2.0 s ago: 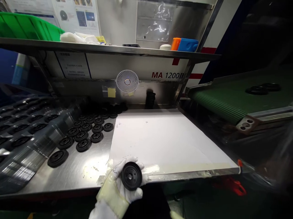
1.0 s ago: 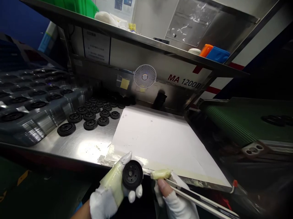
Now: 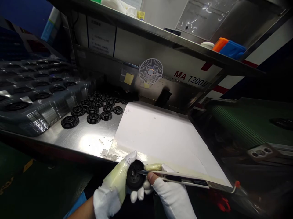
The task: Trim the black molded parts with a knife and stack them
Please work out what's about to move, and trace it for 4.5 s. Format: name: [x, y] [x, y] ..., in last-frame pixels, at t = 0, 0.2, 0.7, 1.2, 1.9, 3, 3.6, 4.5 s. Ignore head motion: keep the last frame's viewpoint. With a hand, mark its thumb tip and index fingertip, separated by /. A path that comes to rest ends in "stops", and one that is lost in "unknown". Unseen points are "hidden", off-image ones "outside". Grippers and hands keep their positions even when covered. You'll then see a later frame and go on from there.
utility knife: [174, 178] [172, 178] [176, 179] [175, 179] [173, 178] [172, 176] [172, 178] [179, 174]
black molded disc: [136, 175] [134, 175] [135, 172] [134, 173] [134, 174] [133, 174] [136, 171] [137, 181]
left hand: [135, 152]/[147, 181] [135, 154]/[148, 180] [133, 149]/[149, 180] [133, 151]/[147, 181] [135, 151]/[145, 180] [133, 151]/[150, 182] [139, 168]/[142, 161] [151, 183]/[157, 177]
right hand: [146, 174]/[147, 172] [145, 171]/[146, 174] [153, 169]/[150, 179] [149, 172]/[151, 183] [149, 172]/[149, 186] [150, 171]/[147, 191] [157, 168]/[155, 168] [167, 170]/[165, 182]

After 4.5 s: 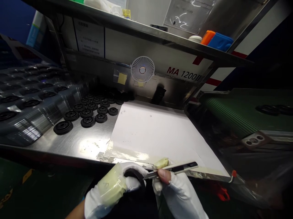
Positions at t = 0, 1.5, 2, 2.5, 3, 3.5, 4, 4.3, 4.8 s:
utility knife: [172, 170] [271, 101] [224, 100] [149, 137] [139, 153] [136, 165] hidden hidden hidden
black molded disc: [135, 181] hidden [126, 101] stops
black molded disc: [267, 110] hidden [231, 108] [130, 148] [133, 153] [135, 154] [134, 150] [134, 154] [133, 153]
right hand: [160, 168]/[159, 180] [271, 101]/[274, 101] [224, 105]/[225, 105] [153, 141]/[147, 146] [142, 156]/[141, 163] [141, 164]/[140, 173] [137, 164]/[134, 170] [142, 161]/[139, 166] [141, 160]/[137, 164]

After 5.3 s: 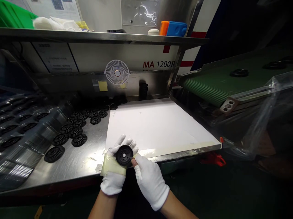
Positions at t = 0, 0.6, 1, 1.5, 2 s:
right hand: [135, 160]/[134, 165] [135, 161]/[134, 167] [133, 164]/[132, 170] [133, 164]/[133, 171] [132, 166]/[132, 174]

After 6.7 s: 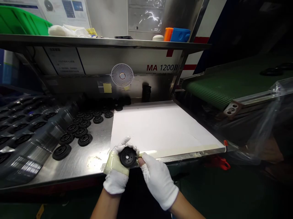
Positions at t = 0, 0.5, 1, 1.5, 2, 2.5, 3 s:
right hand: [141, 160]/[141, 165] [137, 164]/[136, 170] [136, 166]/[137, 173] [136, 166]/[137, 175] [137, 166]/[137, 173] [137, 165]/[137, 171] [140, 165]/[139, 171]

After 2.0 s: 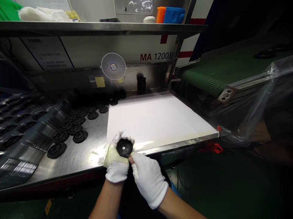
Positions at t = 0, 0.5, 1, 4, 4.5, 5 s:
utility knife: hidden hidden [133, 154] hidden hidden [168, 162]
black molded disc: [125, 148] [124, 149] [125, 150] [131, 151] [135, 154] [129, 154]
left hand: [122, 136]/[121, 132] [122, 138]/[120, 132] [121, 138]/[122, 134] [125, 141]/[128, 132] [131, 143]/[132, 135] [124, 143]/[125, 138]

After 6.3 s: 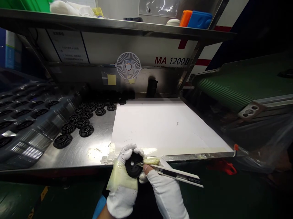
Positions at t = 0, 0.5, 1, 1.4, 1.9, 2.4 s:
utility knife: [170, 174] [171, 173] [171, 163] [177, 168] [174, 173] [172, 159]
black molded disc: [135, 165] [135, 165] [138, 162] [139, 166] [138, 167] [142, 176]
left hand: [131, 151]/[134, 146] [131, 151]/[133, 146] [134, 150]/[138, 143] [143, 159]/[145, 157] [142, 160]/[143, 159] [151, 171]/[157, 175]
right hand: [145, 163]/[144, 165] [146, 162]/[145, 163] [152, 158]/[150, 161] [155, 161]/[156, 162] [153, 166]/[154, 167] [154, 162]/[159, 178]

